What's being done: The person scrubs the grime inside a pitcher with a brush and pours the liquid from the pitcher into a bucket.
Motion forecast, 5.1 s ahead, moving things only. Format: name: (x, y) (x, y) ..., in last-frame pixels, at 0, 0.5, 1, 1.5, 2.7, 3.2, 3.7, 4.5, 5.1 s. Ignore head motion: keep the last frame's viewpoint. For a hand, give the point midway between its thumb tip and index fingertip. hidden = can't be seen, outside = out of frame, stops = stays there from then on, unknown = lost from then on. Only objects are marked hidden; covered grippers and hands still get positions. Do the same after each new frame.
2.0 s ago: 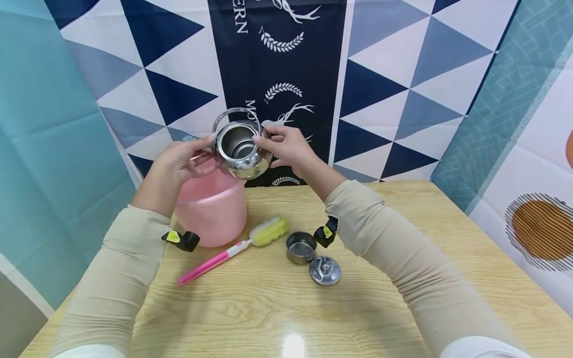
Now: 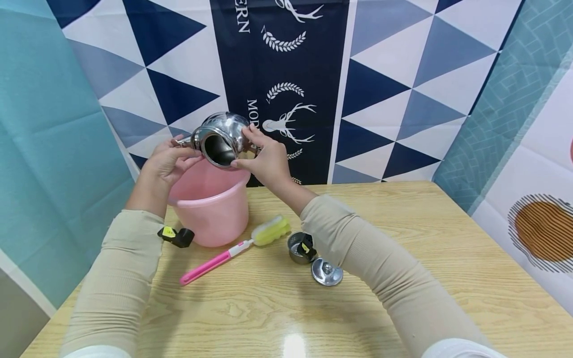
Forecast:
stainless steel teapot: (224, 140) (222, 140) (220, 139) (219, 138) (216, 135) (217, 134) (215, 129) (211, 125) (208, 125)

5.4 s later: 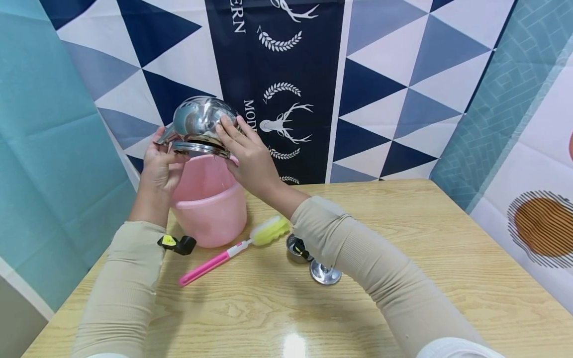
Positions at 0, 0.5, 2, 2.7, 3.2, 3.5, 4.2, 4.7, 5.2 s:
stainless steel teapot: (202, 123) (201, 122) (190, 127) (195, 128) (210, 133) (215, 139) (246, 151) (279, 171) (304, 187)
left hand: (186, 141) (185, 141) (180, 144) (184, 147) (191, 150) (194, 148) (222, 145) (261, 163) (285, 177)
right hand: (232, 141) (230, 141) (219, 144) (224, 146) (236, 149) (243, 149) (278, 148) (313, 163) (335, 178)

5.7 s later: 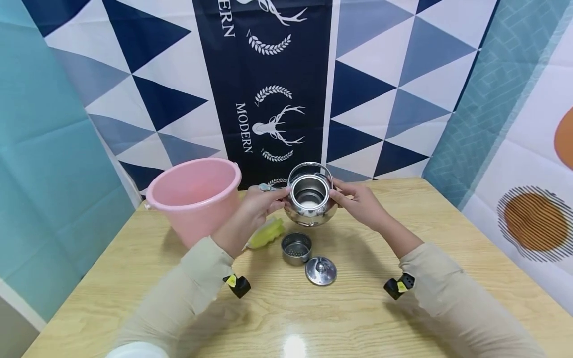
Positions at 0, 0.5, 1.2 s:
stainless steel teapot: (310, 198) (315, 207) (316, 216)
left hand: (296, 189) (303, 197) (304, 206)
right hand: (339, 185) (342, 191) (340, 201)

